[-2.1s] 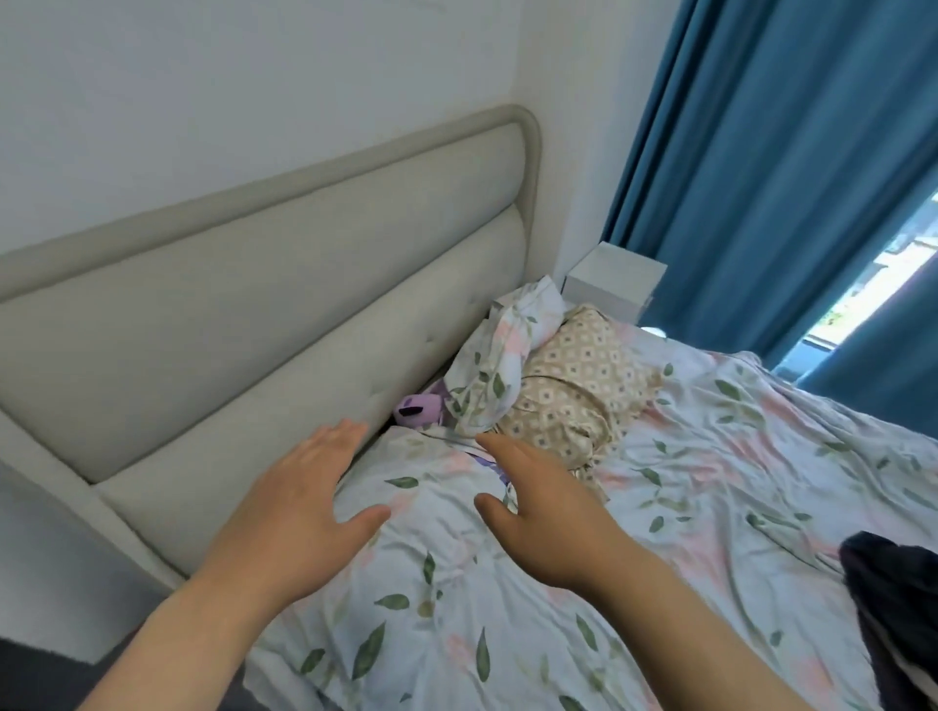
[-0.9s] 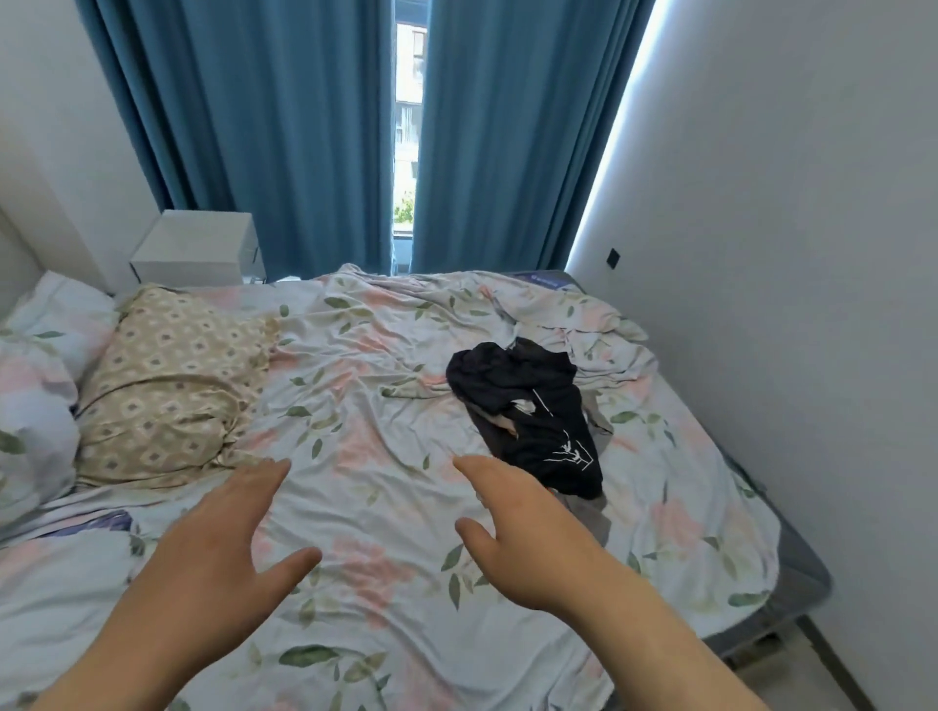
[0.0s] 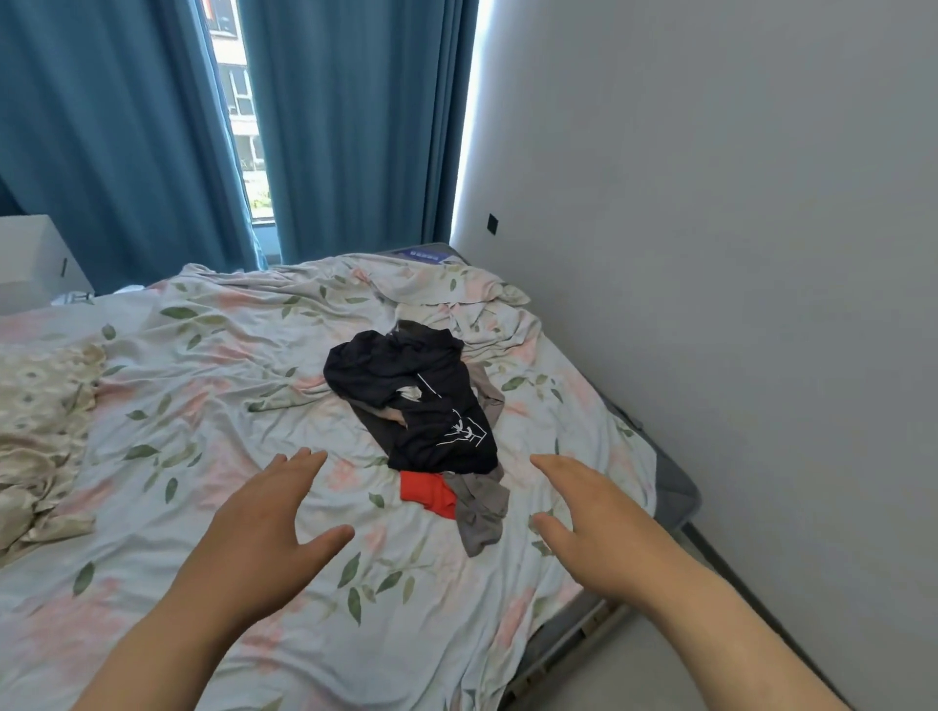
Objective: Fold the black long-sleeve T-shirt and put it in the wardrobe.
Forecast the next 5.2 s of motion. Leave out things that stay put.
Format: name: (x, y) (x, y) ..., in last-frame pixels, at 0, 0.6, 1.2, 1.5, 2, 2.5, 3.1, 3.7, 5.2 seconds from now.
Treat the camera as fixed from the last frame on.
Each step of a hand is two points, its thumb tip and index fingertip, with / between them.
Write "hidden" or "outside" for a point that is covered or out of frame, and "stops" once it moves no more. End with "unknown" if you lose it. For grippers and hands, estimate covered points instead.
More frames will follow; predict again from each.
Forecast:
black long-sleeve T-shirt with graphic print: (418, 396) (418, 396) (418, 396) (418, 396) (423, 401) (430, 387) (450, 372) (417, 265) (193, 260)
left hand: (349, 521)/(320, 435) (441, 452)/(410, 394) (481, 441)/(454, 420) (449, 465)/(425, 450) (433, 462)/(409, 441) (414, 435)/(418, 433) (401, 332)/(404, 336) (314, 60)/outside outside
right hand: (532, 504)/(528, 445) (570, 429)/(560, 387) (528, 425)/(520, 407) (482, 460)/(476, 444) (454, 456)/(452, 446) (468, 421)/(474, 433) (477, 315)/(479, 320) (516, 35)/(540, 88) outside

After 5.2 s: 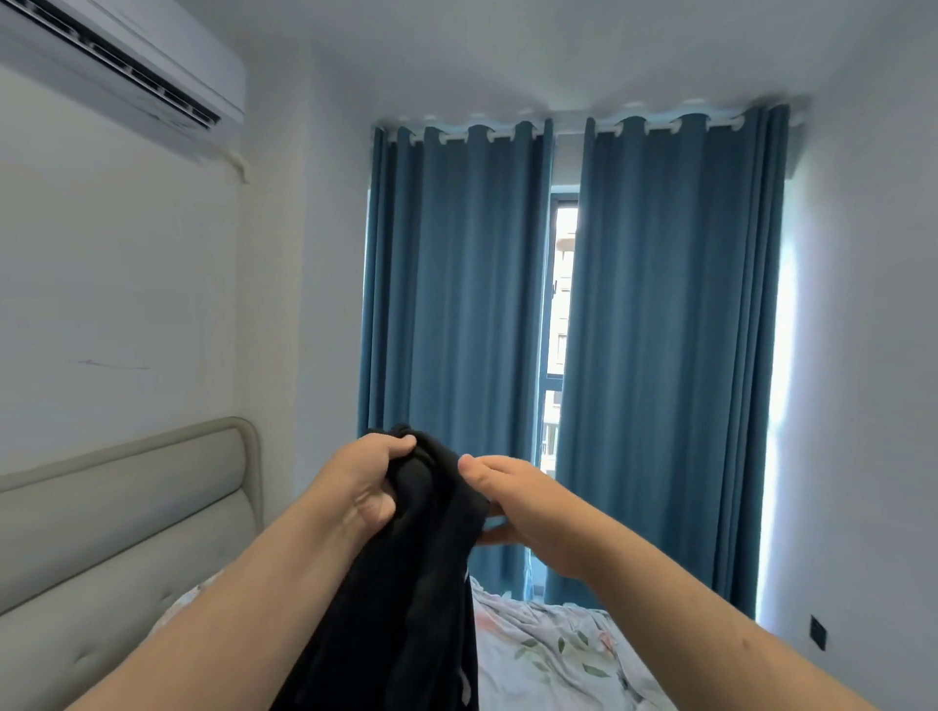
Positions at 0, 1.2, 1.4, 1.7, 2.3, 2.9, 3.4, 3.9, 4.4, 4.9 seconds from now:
black long-sleeve T-shirt with graphic print: (403, 594) (519, 594) (499, 602) (459, 618) (445, 623) (411, 631) (453, 608) (397, 598) (452, 590) (457, 598)
left hand: (413, 447)/(424, 451) (470, 646)/(482, 614) (421, 554)/(432, 557) (418, 485)/(425, 494) (370, 436)/(373, 448) (414, 490)/(412, 471) (347, 597)/(367, 593) (384, 365)/(401, 354) (386, 456)/(392, 451) (355, 571)/(374, 559)
right hand: (453, 461)/(444, 492) (508, 435)/(486, 413) (564, 449)/(536, 436) (586, 486)/(569, 495) (566, 495)/(565, 495) (449, 469)/(432, 473) (493, 425)/(475, 429) (462, 528)/(450, 524) (488, 427)/(463, 445) (519, 415)/(501, 437)

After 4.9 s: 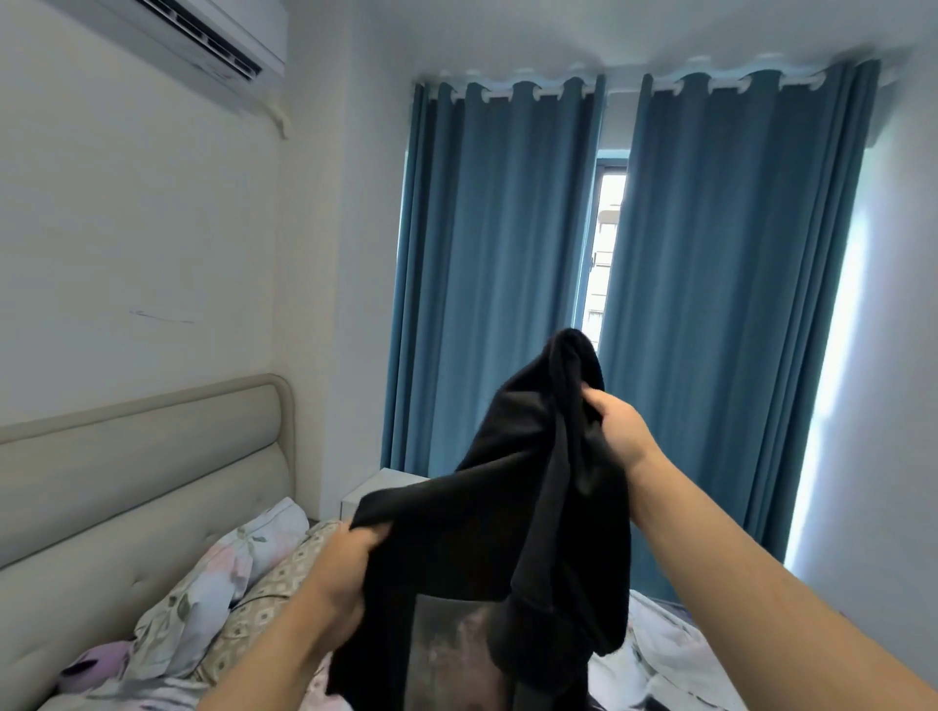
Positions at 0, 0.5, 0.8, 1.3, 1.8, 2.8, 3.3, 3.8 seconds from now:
black long-sleeve T-shirt with graphic print: (491, 564) (422, 597) (416, 603) (438, 599) (458, 617) (500, 703) (467, 700) (488, 660)
left hand: (393, 529)/(412, 520) (458, 461)/(465, 463) (433, 454)/(433, 447) outside/(336, 691) (400, 652)/(406, 653) (509, 386)/(502, 418) (473, 356)/(468, 392) (312, 372)/(254, 419)
right hand: (568, 388)/(549, 408) (529, 496)/(520, 464) (469, 487)/(456, 492) (458, 424)/(440, 425) (520, 398)/(504, 397) outside/(520, 631) (496, 622)/(473, 653) (588, 405)/(608, 452)

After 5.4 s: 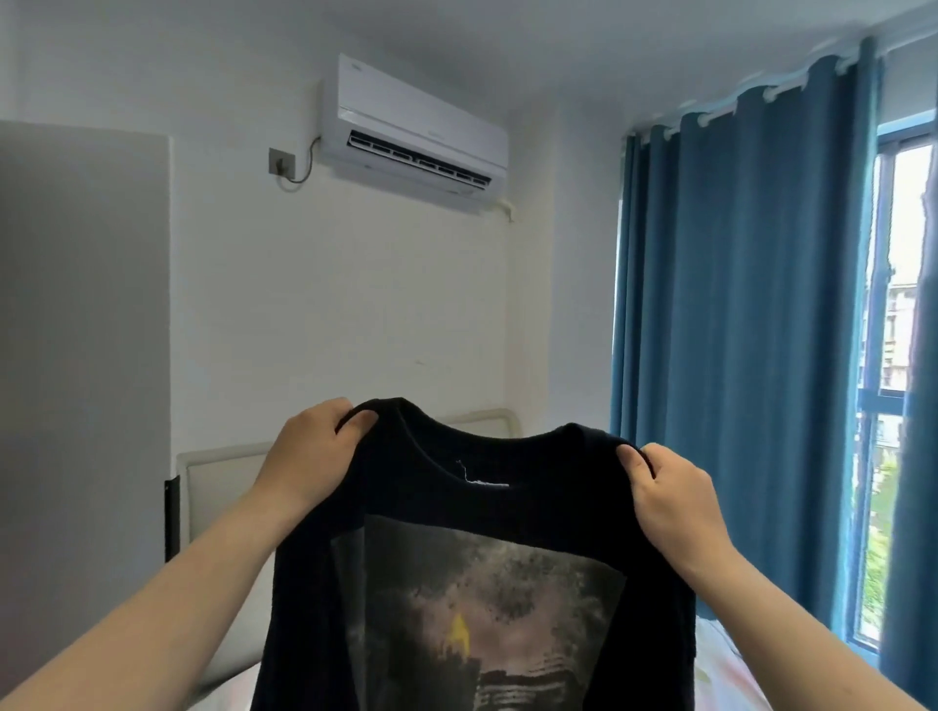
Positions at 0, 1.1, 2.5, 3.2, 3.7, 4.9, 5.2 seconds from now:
black long-sleeve T-shirt with graphic print: (472, 616) outside outside outside outside outside outside
left hand: (366, 407)/(347, 442) outside (379, 682)/(371, 683) (383, 676)/(369, 680) outside outside outside
right hand: (627, 442)/(652, 488) outside (481, 682)/(490, 694) (483, 682)/(490, 689) outside outside outside

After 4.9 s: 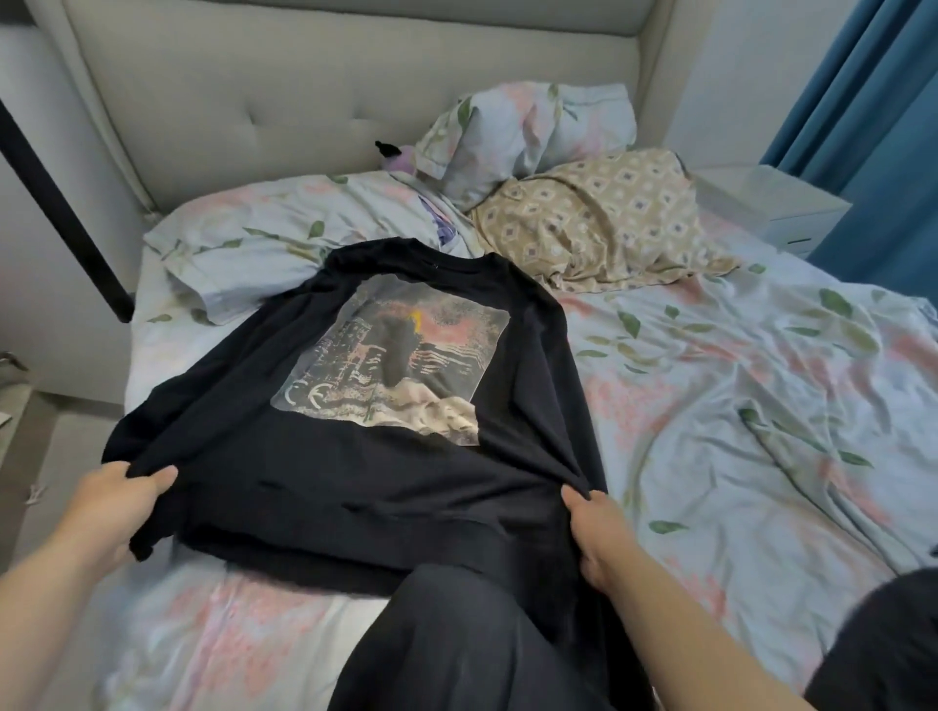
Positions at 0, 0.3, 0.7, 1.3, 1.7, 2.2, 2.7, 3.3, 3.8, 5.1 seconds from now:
black long-sleeve T-shirt with graphic print: (388, 403) (386, 403) (385, 413) (384, 419) (378, 424) (383, 413) (370, 449) (366, 439) (382, 437) (383, 408)
left hand: (168, 476)/(163, 487) (145, 494)/(153, 502) (137, 525)/(133, 517) (256, 557)/(250, 550) (259, 524)/(262, 523) (105, 514)/(95, 508) (47, 620)/(45, 621) (492, 566)/(492, 557) (567, 674)/(594, 674) (624, 388)/(656, 402)
right hand: (557, 488)/(553, 502) (583, 508)/(571, 530) (559, 572)/(542, 550) (589, 546)/(599, 570) (526, 553)/(563, 588) (540, 543)/(524, 512) (553, 588)/(566, 614) (676, 597)/(668, 605) (825, 409)/(782, 392) (599, 403)/(593, 411)

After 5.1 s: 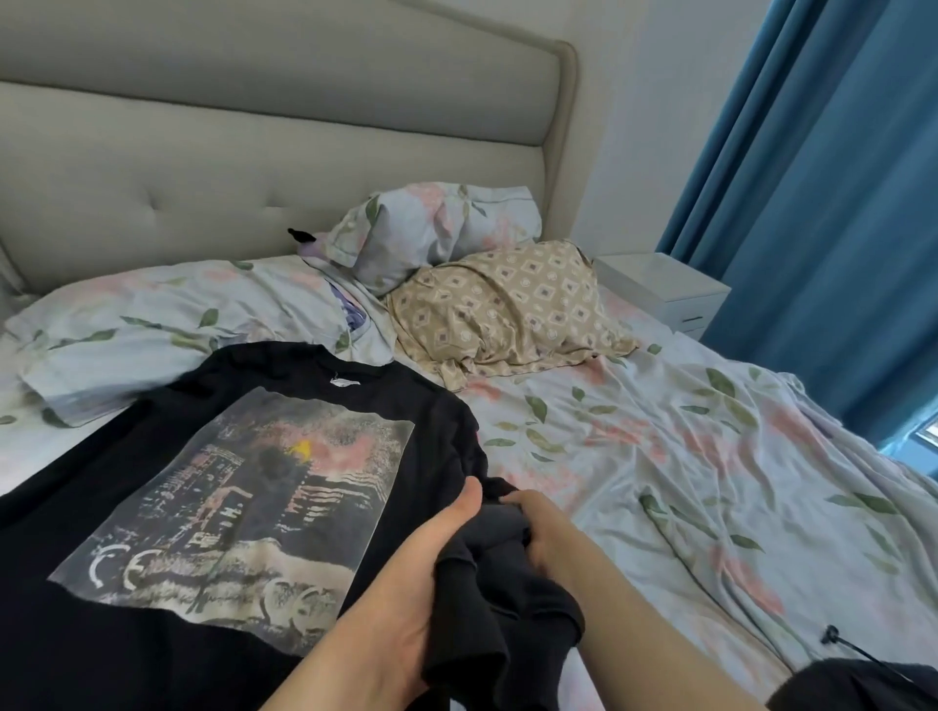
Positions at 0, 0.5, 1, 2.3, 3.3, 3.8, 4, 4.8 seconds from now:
black long-sleeve T-shirt with graphic print: (242, 535) (250, 521) (255, 512) (294, 507) (332, 489) (346, 484) (335, 487) (308, 499)

